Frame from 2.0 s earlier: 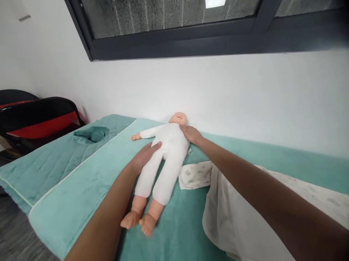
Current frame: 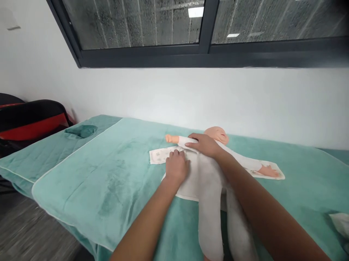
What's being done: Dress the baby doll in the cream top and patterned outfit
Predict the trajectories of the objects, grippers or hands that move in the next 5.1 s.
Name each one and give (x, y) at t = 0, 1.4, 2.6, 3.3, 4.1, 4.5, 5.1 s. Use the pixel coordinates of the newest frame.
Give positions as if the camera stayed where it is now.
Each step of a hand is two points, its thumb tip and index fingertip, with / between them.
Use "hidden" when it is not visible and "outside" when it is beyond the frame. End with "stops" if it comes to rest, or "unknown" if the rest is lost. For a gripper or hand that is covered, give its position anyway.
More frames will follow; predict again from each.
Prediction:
cream long-sleeved baby top: (196, 174) (192, 171) (185, 169) (190, 153) (201, 161) (199, 164) (195, 161)
left hand: (187, 161)/(186, 156) (179, 152)/(180, 153) (183, 150)/(185, 148) (219, 151)/(227, 148) (198, 186)/(199, 187) (172, 167)/(172, 163) (153, 156)/(155, 151)
right hand: (186, 144)/(187, 142) (222, 142)/(220, 142) (228, 152)/(231, 146) (222, 155)/(228, 147) (221, 155)/(228, 149) (221, 156)/(229, 149) (223, 156)/(231, 150)

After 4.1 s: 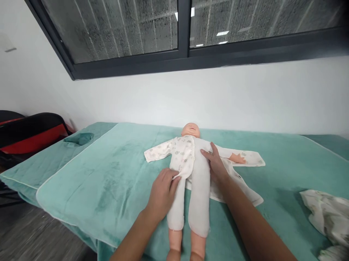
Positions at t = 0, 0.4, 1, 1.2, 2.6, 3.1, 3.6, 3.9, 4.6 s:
baby doll: (193, 165) (194, 165) (193, 165) (193, 165) (192, 164) (194, 172) (192, 167) (189, 168) (193, 167)
cream long-sleeved baby top: (184, 156) (184, 159) (183, 157) (183, 157) (187, 156) (212, 167) (213, 171) (210, 171) (216, 169)
left hand: (178, 177)/(180, 178) (159, 164)/(160, 161) (144, 156)/(146, 151) (155, 167)/(161, 161) (192, 182)/(193, 184) (219, 153)/(220, 151) (218, 146)/(221, 140) (213, 146)/(217, 143) (220, 151)/(221, 142)
right hand: (202, 149)/(212, 143) (202, 150)/(213, 143) (204, 150)/(215, 144) (204, 150)/(215, 144) (206, 150)/(208, 143) (245, 155)/(242, 153) (243, 154)/(242, 151) (232, 149)/(230, 149) (239, 145)/(232, 139)

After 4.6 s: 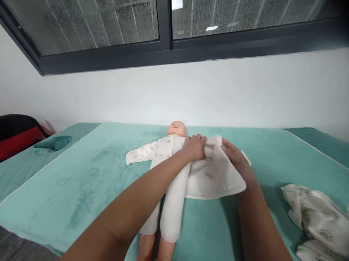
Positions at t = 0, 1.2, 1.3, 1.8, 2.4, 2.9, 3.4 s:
cream long-sleeved baby top: (202, 170) (177, 157) (178, 157) (182, 154) (173, 159) (167, 163) (171, 162)
left hand: (205, 152)/(206, 142) (174, 138)/(176, 139) (180, 139)/(177, 141) (181, 131)/(180, 135) (158, 192)/(161, 183) (143, 182)/(147, 183) (134, 163)/(138, 156)
right hand: (221, 147)/(215, 140) (177, 182)/(181, 175) (178, 190)/(180, 177) (175, 182)/(175, 187) (181, 168)/(184, 174) (184, 190)/(188, 194) (191, 186)/(193, 194)

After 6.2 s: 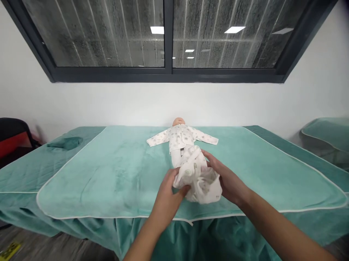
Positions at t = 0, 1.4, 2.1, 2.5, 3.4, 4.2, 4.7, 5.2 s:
patterned baby pants: (197, 175) (172, 189) (179, 210) (182, 206) (185, 202) (183, 186) (187, 168) (191, 168)
left hand: (190, 186)/(188, 173) (165, 165)/(162, 156) (193, 161)/(183, 153) (187, 160)/(184, 156) (189, 189)/(191, 183) (189, 163)/(187, 165) (189, 150)/(190, 149) (198, 158)/(199, 159)
right hand: (208, 162)/(197, 151) (187, 169)/(188, 171) (209, 141)/(209, 146) (189, 188)/(189, 192) (190, 152)/(182, 159) (196, 167)/(195, 171) (199, 156)/(198, 156) unknown

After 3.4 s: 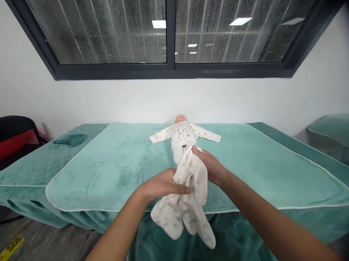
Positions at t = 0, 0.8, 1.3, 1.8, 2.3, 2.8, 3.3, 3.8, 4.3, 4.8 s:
patterned baby pants: (187, 196) (184, 183) (188, 167) (192, 167) (194, 169) (194, 170) (193, 155) (190, 150) (189, 150) (187, 155)
left hand: (191, 183)/(192, 179) (190, 159)/(189, 162) (190, 147)/(191, 145) (199, 154)/(200, 156) (194, 146)/(193, 147) (197, 151)/(196, 150) (190, 136)/(191, 134) (188, 136)/(187, 135) (188, 134)/(187, 138) (182, 140)/(181, 139)
right hand: (192, 148)/(184, 155) (197, 163)/(197, 167) (201, 152)/(200, 153) unknown

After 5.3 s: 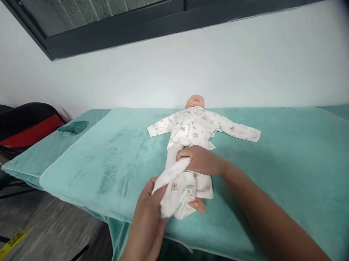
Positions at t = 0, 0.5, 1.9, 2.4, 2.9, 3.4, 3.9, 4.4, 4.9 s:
left hand: (170, 183)/(170, 181) (159, 193)/(160, 194) (159, 171)/(157, 167) (162, 193)/(163, 206) (162, 172)/(160, 170) (166, 191)/(169, 187) (167, 181)/(166, 184) (171, 191)/(169, 200) (165, 174)/(163, 179)
right hand: (185, 168)/(183, 169) (183, 177)/(183, 179) (175, 172)/(171, 166) (176, 172)/(173, 166) (178, 172)/(171, 163) (177, 172)/(173, 163) (179, 168)/(175, 163) (180, 164)/(178, 165) (180, 166)/(177, 168)

